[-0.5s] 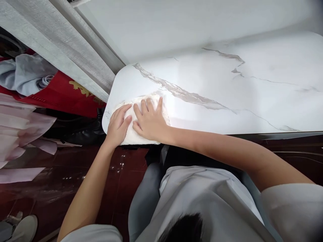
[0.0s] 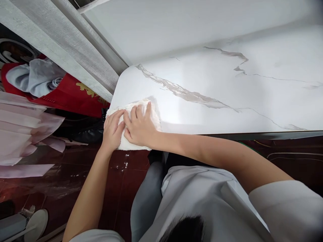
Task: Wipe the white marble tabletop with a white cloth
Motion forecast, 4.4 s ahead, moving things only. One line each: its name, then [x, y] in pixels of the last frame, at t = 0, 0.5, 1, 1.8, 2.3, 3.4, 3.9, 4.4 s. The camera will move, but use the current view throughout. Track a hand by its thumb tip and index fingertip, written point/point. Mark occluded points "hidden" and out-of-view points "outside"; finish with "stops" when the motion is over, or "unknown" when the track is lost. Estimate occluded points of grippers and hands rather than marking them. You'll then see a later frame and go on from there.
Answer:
white folded cloth: [132, 125] [127, 107] [130, 90] [138, 72] [138, 71] [154, 118] [159, 120] [162, 86]
left hand: [124, 121]/[127, 111] [118, 103]/[120, 94] [123, 86]/[125, 79] [129, 68]/[130, 62] [130, 66]/[130, 61] [146, 114]/[147, 103] [152, 114]/[155, 104] [153, 81]/[156, 75]
right hand: [126, 128]/[127, 111] [120, 104]/[121, 94] [125, 84]/[127, 79] [130, 61]/[134, 63] [134, 63]/[135, 61] [151, 117]/[152, 103] [154, 117]/[155, 103] [156, 78]/[156, 75]

